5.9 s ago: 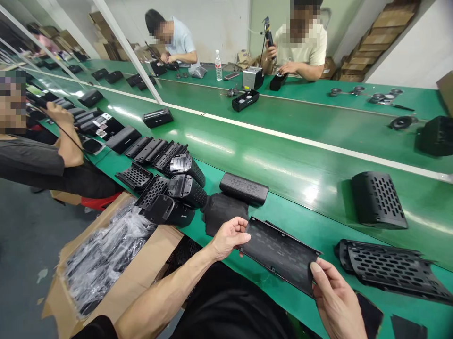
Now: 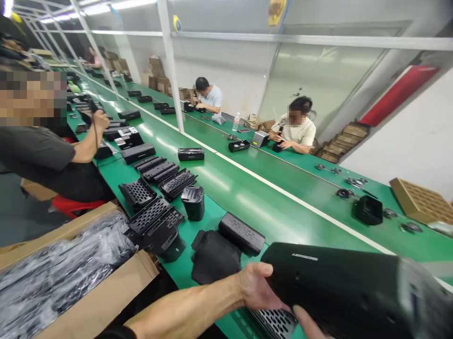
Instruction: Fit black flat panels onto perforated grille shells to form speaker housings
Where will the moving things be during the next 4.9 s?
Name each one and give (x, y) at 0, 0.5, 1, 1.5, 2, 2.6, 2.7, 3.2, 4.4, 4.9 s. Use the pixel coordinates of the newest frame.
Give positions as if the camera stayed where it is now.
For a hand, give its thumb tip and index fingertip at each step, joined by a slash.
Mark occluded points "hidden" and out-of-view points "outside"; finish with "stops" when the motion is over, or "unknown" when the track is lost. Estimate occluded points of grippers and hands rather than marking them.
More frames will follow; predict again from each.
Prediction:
black perforated grille shell: (347, 306) (329, 327) outside outside (330, 336) (317, 337) (318, 333) (314, 323) (337, 248) (331, 247)
black speaker housing body: (343, 287) (321, 316) outside (314, 335) (324, 323) outside outside (309, 330) (329, 254) (325, 250)
left hand: (269, 267)/(295, 254) (273, 286)/(271, 258) (252, 290)/(242, 311) (257, 297)/(251, 294) (254, 318)/(254, 287) (264, 293)/(255, 288) (264, 296)/(256, 285) (264, 294)/(254, 289) (253, 247)/(247, 247) (169, 270)/(155, 279)

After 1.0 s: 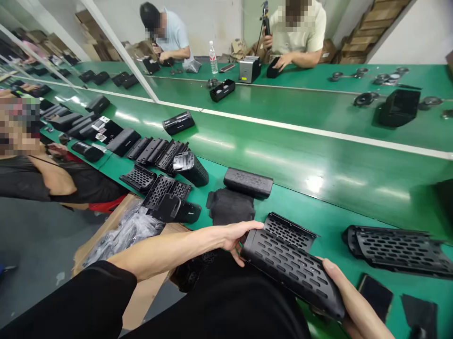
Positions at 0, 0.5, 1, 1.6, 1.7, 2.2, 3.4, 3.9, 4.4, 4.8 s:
black perforated grille shell: (294, 268) (317, 262) (327, 257) (317, 256) (319, 251) (315, 243) (348, 158) (339, 160) (331, 161) (331, 161)
black speaker housing body: (292, 276) (312, 256) (322, 244) (312, 260) (314, 257) (311, 249) (338, 169) (333, 167) (328, 164) (328, 164)
left hand: (264, 225)/(260, 241) (268, 230)/(264, 228) (265, 246)/(264, 222) (274, 225)/(268, 223) (274, 227)/(268, 220) (274, 225)/(267, 224) (258, 190)/(254, 192) (190, 229)/(182, 238) (245, 231)/(240, 234) (244, 235)/(242, 240)
right hand: (322, 259)/(311, 256) (337, 261)/(338, 250) (332, 273)/(335, 254) (329, 256)/(317, 254) (331, 257)/(319, 254) (327, 257)/(313, 257) (337, 202)/(334, 199) unknown

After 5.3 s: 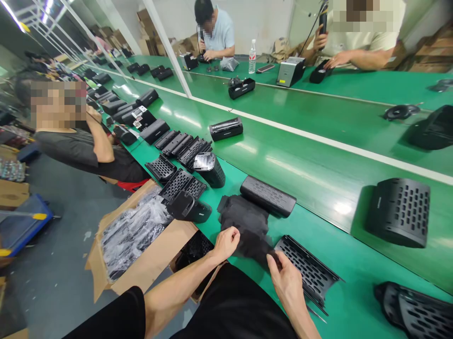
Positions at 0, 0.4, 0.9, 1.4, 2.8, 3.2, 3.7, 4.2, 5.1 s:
black perforated grille shell: (308, 268) (308, 268) (308, 268) (306, 268) (323, 282) (321, 282) (319, 285) (318, 287) (313, 286)
black mesh panel: (255, 248) (272, 258) (298, 272) (299, 269) (314, 280) (313, 280) (312, 283) (312, 285) (307, 283)
left hand: (238, 235)/(240, 237) (237, 241)/(240, 239) (283, 251)/(276, 240) (280, 239)/(274, 240) (287, 250)/(280, 238) (285, 253)/(280, 241) (282, 254)/(277, 242) (278, 253)/(276, 242) (265, 245)/(273, 239)
right hand: (268, 255)/(268, 257) (300, 265)/(301, 269) (322, 280)/(328, 287) (325, 279)/(328, 281) (353, 301)/(354, 301) (353, 302)/(351, 302) (356, 304)/(352, 305) (356, 307)/(351, 306) (359, 310)/(353, 304)

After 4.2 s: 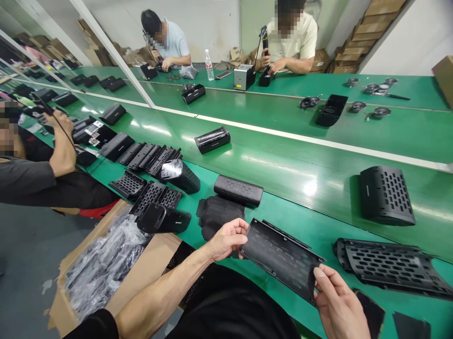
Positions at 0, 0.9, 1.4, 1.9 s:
black perforated grille shell: (282, 259) (277, 259) (237, 248) (168, 256)
black mesh panel: (282, 260) (277, 259) (246, 247) (188, 250)
left hand: (250, 240)/(249, 231) (237, 236)/(245, 229) (209, 282)/(229, 241) (173, 308)/(197, 259)
right hand: (315, 267)/(315, 267) (316, 268)/(315, 265) (283, 252)/(290, 251) unknown

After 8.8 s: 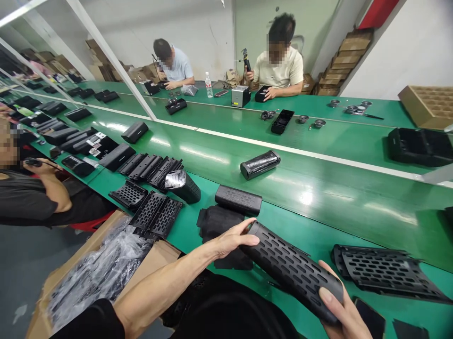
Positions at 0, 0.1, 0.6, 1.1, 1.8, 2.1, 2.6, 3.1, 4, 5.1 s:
black perforated grille shell: (294, 268) (294, 268) (299, 254) (298, 234) (316, 185) (322, 191) stops
black speaker housing body: (292, 275) (291, 275) (295, 263) (293, 245) (311, 188) (318, 193) stops
black perforated grille shell: (280, 261) (280, 261) (280, 261) (280, 261) (280, 261) (280, 261) (280, 261) (280, 261) (284, 257) (294, 270)
black mesh panel: (234, 260) (234, 260) (234, 260) (234, 260) (233, 257) (231, 254) (233, 255) (277, 259) (284, 257) (295, 270)
left hand: (258, 240)/(258, 220) (256, 241)/(257, 218) (257, 250)/(257, 213) (261, 229)/(258, 208) (238, 265)/(232, 270) (238, 265)/(233, 270) (239, 268)/(235, 272) (256, 244)/(253, 240) (257, 234)/(252, 232) (261, 235)/(255, 233)
right hand: (325, 280)/(322, 262) (322, 282)/(321, 263) (315, 284)/(321, 259) (318, 271)/(310, 256) (315, 196)/(327, 201) (314, 208)/(327, 210) (238, 252)/(240, 252) (290, 259)/(296, 268) (311, 263)/(315, 264) (333, 283)/(337, 279)

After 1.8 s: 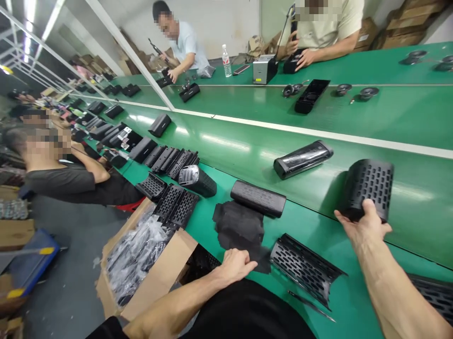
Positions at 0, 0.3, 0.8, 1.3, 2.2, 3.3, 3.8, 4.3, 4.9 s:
black perforated grille shell: (370, 190) (384, 203) stops
black speaker housing body: (361, 191) (373, 201) stops
black perforated grille shell: (306, 268) (306, 268) (306, 268) (306, 268) (309, 272) (323, 296) (327, 297) (325, 294) (320, 288)
black mesh panel: (249, 255) (247, 251) (249, 255) (300, 265) (309, 274) (324, 299) (328, 300) (326, 297) (321, 291)
left hand: (254, 264)/(247, 268) (254, 263)/(249, 266) (255, 270)/(250, 271) (276, 246)/(272, 240) (277, 241)/(271, 237) (281, 249)/(274, 242) (280, 253)/(274, 241) (281, 251)/(277, 242) (280, 247)/(276, 239)
right hand: (364, 199)/(382, 206) (361, 215)/(380, 218) (254, 252)/(257, 252) (317, 267)/(324, 277) (348, 288)/(354, 286) (384, 329)/(390, 319) (384, 333)/(391, 318) (387, 328)/(391, 319) (383, 317)/(383, 309)

